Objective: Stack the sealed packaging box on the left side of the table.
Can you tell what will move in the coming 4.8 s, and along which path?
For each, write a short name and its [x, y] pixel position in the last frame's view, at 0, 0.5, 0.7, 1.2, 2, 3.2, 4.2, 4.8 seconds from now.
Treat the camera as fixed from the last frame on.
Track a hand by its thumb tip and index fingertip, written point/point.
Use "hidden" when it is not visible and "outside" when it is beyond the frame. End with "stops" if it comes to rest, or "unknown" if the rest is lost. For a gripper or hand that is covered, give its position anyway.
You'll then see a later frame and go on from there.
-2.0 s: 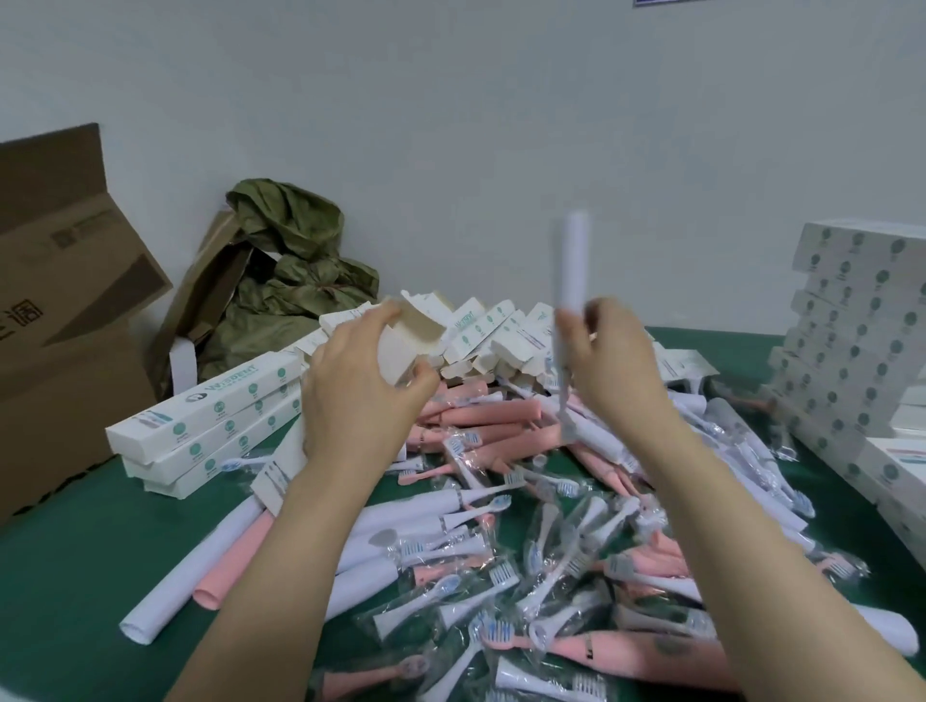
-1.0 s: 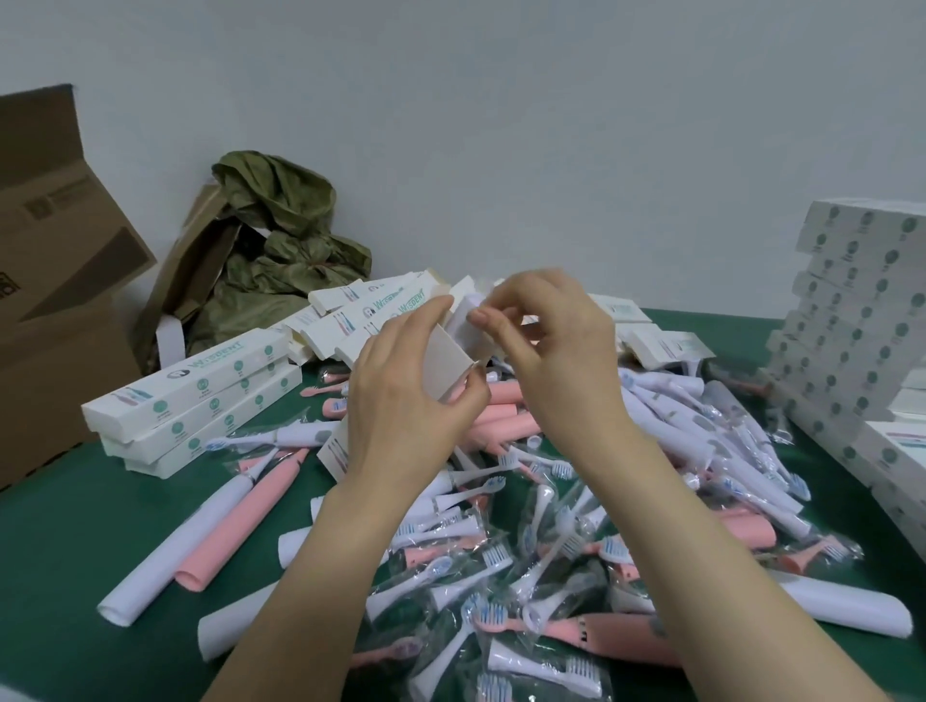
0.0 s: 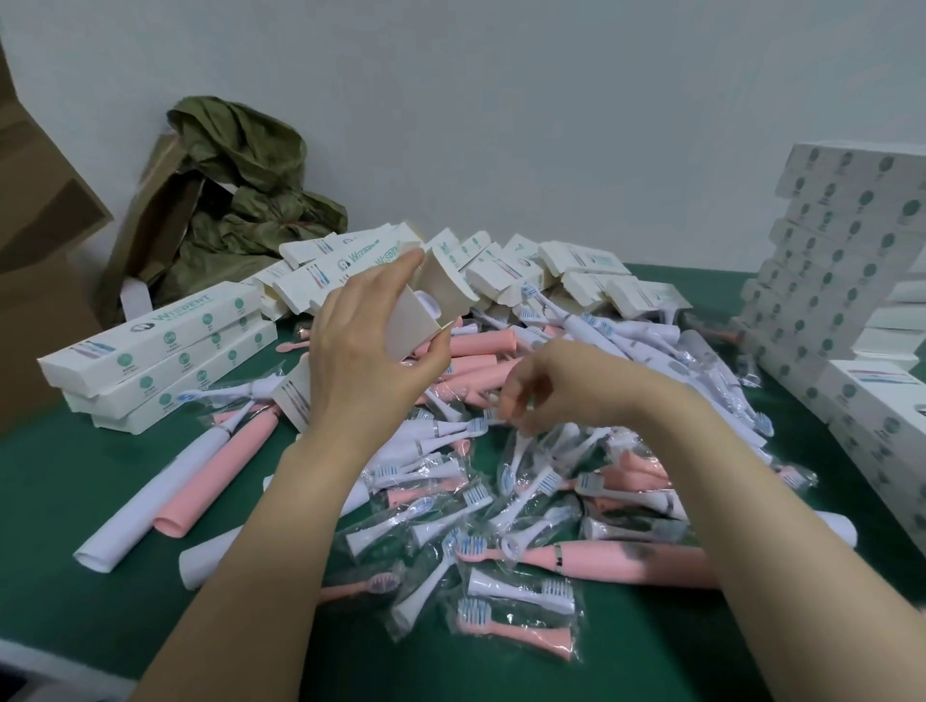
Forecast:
white toothbrush box: [365, 347] [372, 356] [377, 359] [395, 353] [386, 357] [373, 349] [367, 356] [374, 363]
white electric toothbrush: [425, 305] [441, 326] hidden hidden hidden [441, 322] hidden hidden
wrapped white brush head: [514, 456] [490, 339] [462, 285] [494, 270] [484, 278] hidden hidden hidden
left hand: [437, 327]/[415, 252] [460, 351]/[439, 271] [458, 347]/[439, 263] [471, 337]/[458, 255] [466, 351]/[452, 266] [443, 337]/[415, 250] [450, 356]/[432, 268] [458, 358]/[440, 270]
right hand: [518, 432]/[503, 421] [495, 359]/[510, 377] [448, 310]/[452, 299] [479, 295]/[483, 291] [476, 263]/[480, 293] [533, 354]/[534, 360] [515, 288]/[490, 296] [442, 311]/[426, 310]

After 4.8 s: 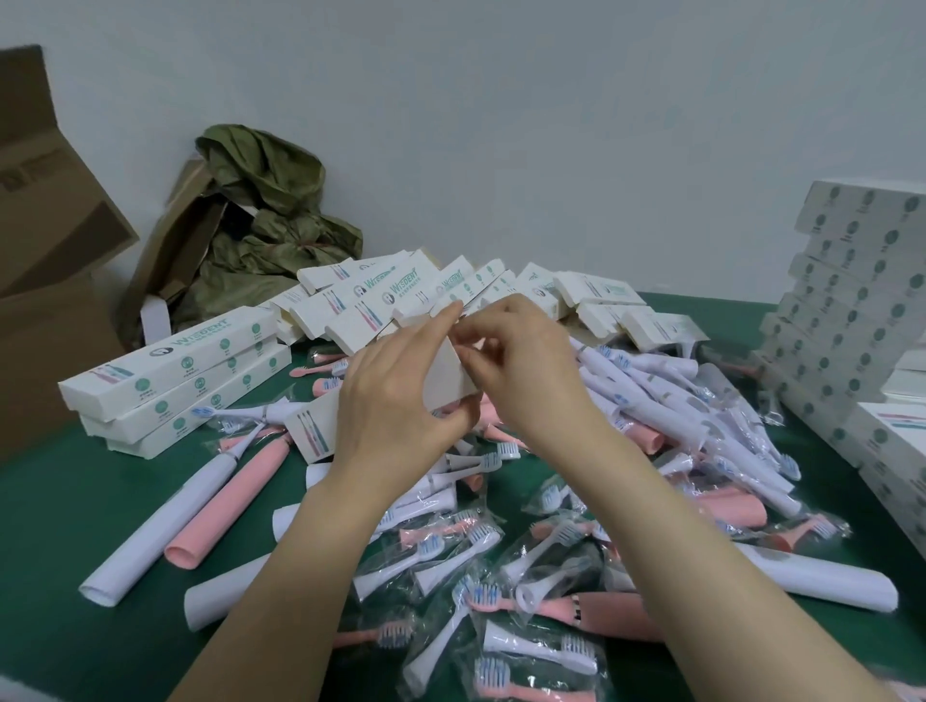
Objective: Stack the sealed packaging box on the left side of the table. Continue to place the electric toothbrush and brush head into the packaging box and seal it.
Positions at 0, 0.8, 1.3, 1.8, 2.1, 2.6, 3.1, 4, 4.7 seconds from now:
white toothbrush box: [385, 394] [425, 372] [399, 372] [406, 366] [400, 364] [368, 375] [280, 224] [156, 324] [151, 327]
white toothbrush box: hidden hidden hidden hidden hidden hidden hidden [473, 291] [509, 294]
left hand: [470, 391]/[454, 301] [488, 366]/[452, 307] [505, 368]/[462, 288] [476, 363]/[433, 293] [481, 351]/[441, 284] [452, 354]/[427, 301] [370, 258]/[356, 190] [225, 338]/[185, 314] [527, 311]/[493, 286]
right hand: [455, 342]/[439, 340] [484, 298]/[473, 323] [473, 316]/[454, 283] [475, 308]/[463, 270] [469, 321]/[469, 272] [452, 343]/[452, 286] [512, 378]/[497, 399] [463, 431]/[456, 446] [479, 429]/[468, 446]

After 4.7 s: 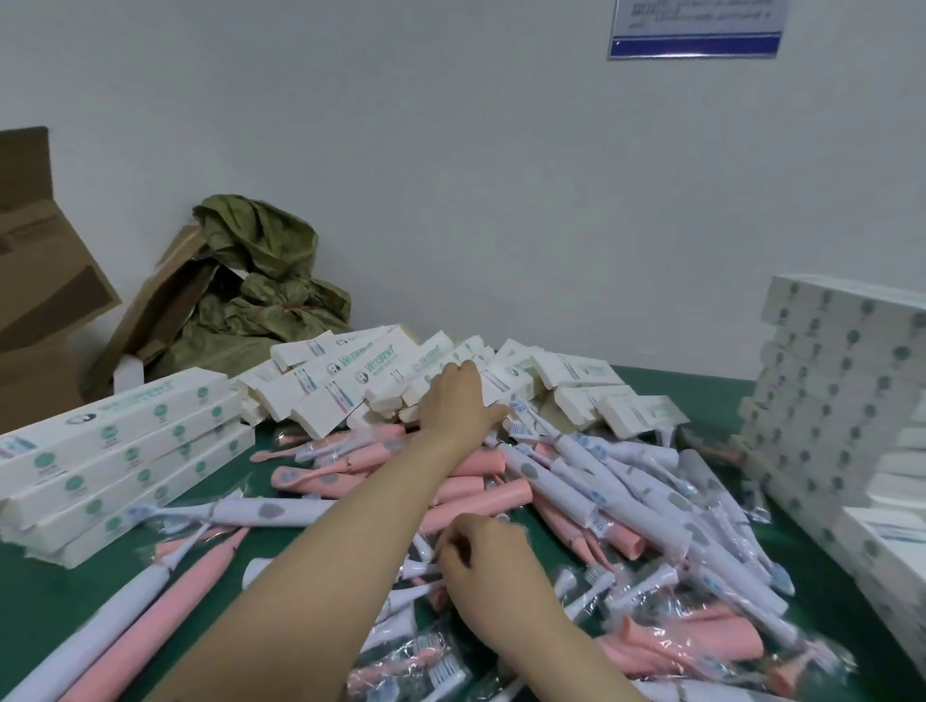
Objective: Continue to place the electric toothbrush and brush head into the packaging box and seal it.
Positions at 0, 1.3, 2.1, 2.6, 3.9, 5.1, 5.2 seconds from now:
white toothbrush box: [485, 384] [475, 376] [444, 403] [425, 364] [426, 431] [277, 436] [274, 447]
left hand: [505, 398]/[471, 370] [534, 385]/[508, 340] [501, 400]/[482, 323] [422, 377]/[360, 287] [444, 403]/[453, 413] [359, 404]/[323, 347] [356, 407]/[320, 356]
right hand: [449, 535]/[438, 554] [510, 313]/[485, 281] [490, 355]/[476, 302] [528, 356]/[520, 382] [467, 387]/[469, 348] [515, 377]/[506, 376] [503, 437]/[492, 433]

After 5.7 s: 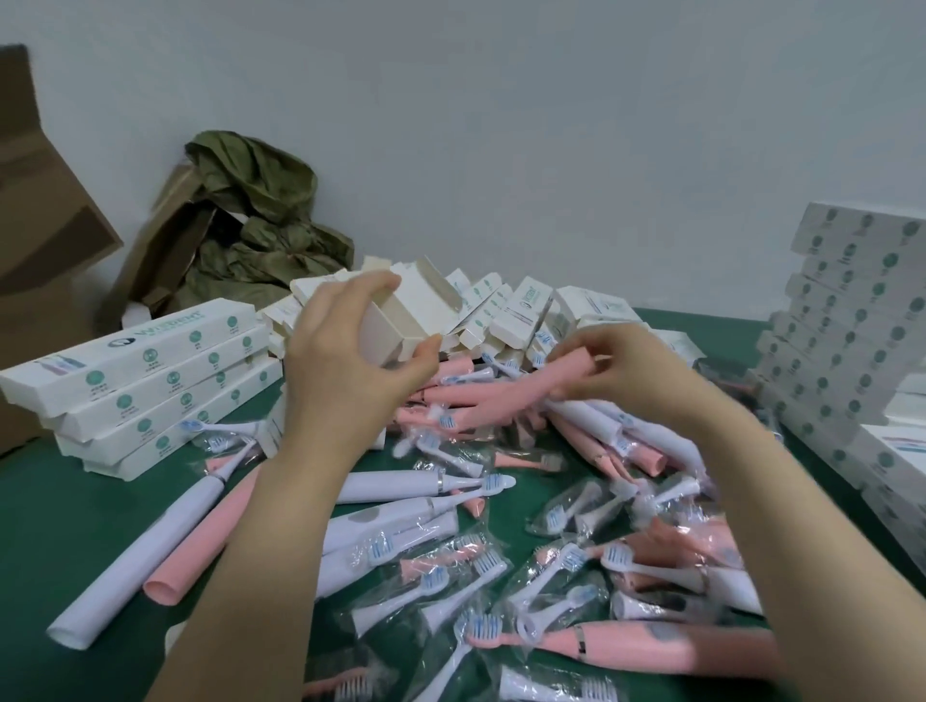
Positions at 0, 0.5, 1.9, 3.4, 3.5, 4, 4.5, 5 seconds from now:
white toothbrush box: [354, 355] [366, 388] [396, 372] [424, 369] [416, 381] [428, 367] [428, 372] [427, 378]
pink electric toothbrush: [509, 398] [611, 240] [450, 347] hidden hidden [469, 358] [478, 364] hidden
wrapped pink brush head: [527, 462] [527, 462] hidden hidden hidden hidden [543, 420] [531, 293]
left hand: [427, 336]/[396, 282] [470, 364]/[447, 307] [478, 350]/[444, 294] [499, 383]/[475, 289] [502, 385]/[471, 296] [500, 371]/[452, 292] [510, 379]/[465, 297] [528, 387]/[482, 300]
right hand: [547, 392]/[546, 369] [685, 183]/[742, 147] [525, 379]/[518, 388] [477, 315]/[456, 285] [470, 330]/[453, 306] [539, 412]/[540, 395] [547, 438]/[560, 421] [513, 314]/[507, 323]

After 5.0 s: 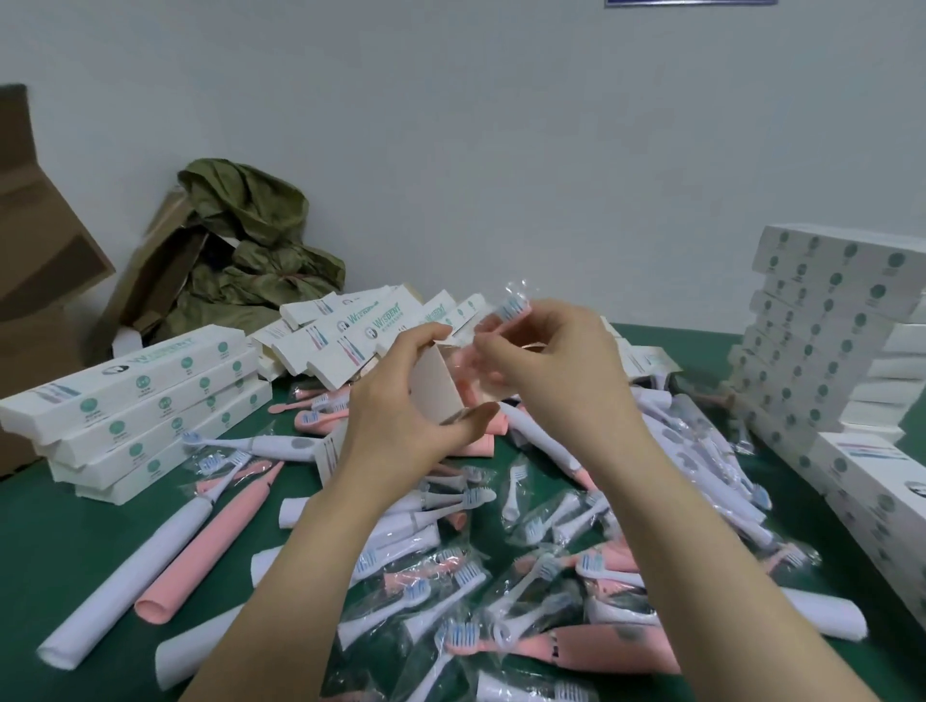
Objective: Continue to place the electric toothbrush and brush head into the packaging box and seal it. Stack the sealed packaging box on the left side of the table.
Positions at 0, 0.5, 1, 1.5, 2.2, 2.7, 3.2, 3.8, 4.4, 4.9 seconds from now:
white toothbrush box: [405, 402] [378, 424] [378, 420] [428, 381] [429, 392] [442, 396] [286, 265] [125, 326] [151, 346] [120, 346]
wrapped pink brush head: [492, 326] [478, 353] hidden hidden hidden hidden hidden hidden hidden hidden
left hand: [499, 409]/[456, 329] [501, 411]/[458, 333] [487, 414]/[459, 330] [516, 421]/[440, 277] [499, 423]/[449, 319] [486, 412]/[471, 354] [378, 303]/[335, 242] [205, 336]/[156, 321] [257, 298]/[222, 270] [431, 331]/[414, 325]
right hand: [482, 342]/[477, 351] [473, 352]/[472, 338] [452, 359]/[420, 355] [513, 319]/[517, 351] [499, 322]/[477, 299] [500, 348]/[500, 310] [558, 402]/[545, 409] [486, 454]/[477, 462] [485, 466]/[481, 471] [476, 454]/[477, 463]

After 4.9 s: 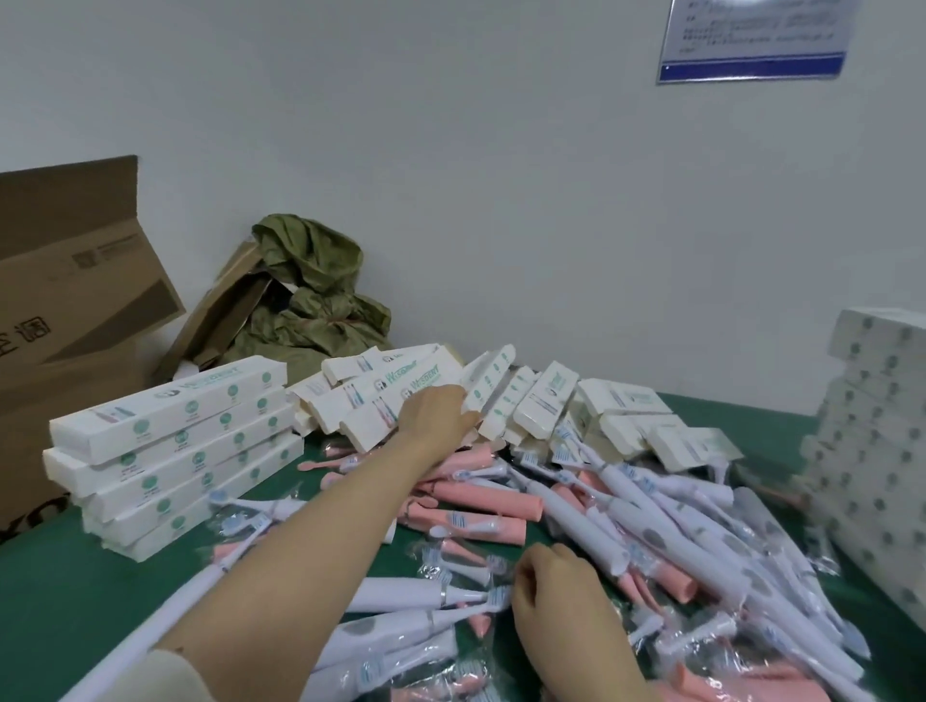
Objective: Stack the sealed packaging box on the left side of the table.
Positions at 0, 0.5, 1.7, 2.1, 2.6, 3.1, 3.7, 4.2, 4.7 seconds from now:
white toothbrush box: [486, 381] [492, 439] [531, 443] [511, 459] [497, 500] [449, 509] [499, 491] [522, 481] [504, 523]
left hand: [475, 404]/[458, 396] [439, 430]/[465, 389] [531, 415]/[531, 366] [562, 442]/[516, 360] [548, 489]/[519, 461] [508, 474]/[465, 387] [387, 402]/[444, 374] [400, 420]/[391, 374] [587, 497]/[596, 493]
right hand: [514, 556]/[514, 567] [545, 462]/[560, 380] [564, 363]/[521, 343] [543, 395]/[513, 340] [530, 422]/[512, 369] [606, 439]/[584, 431] [619, 477]/[587, 478] [645, 463]/[604, 457] [576, 466]/[575, 472]

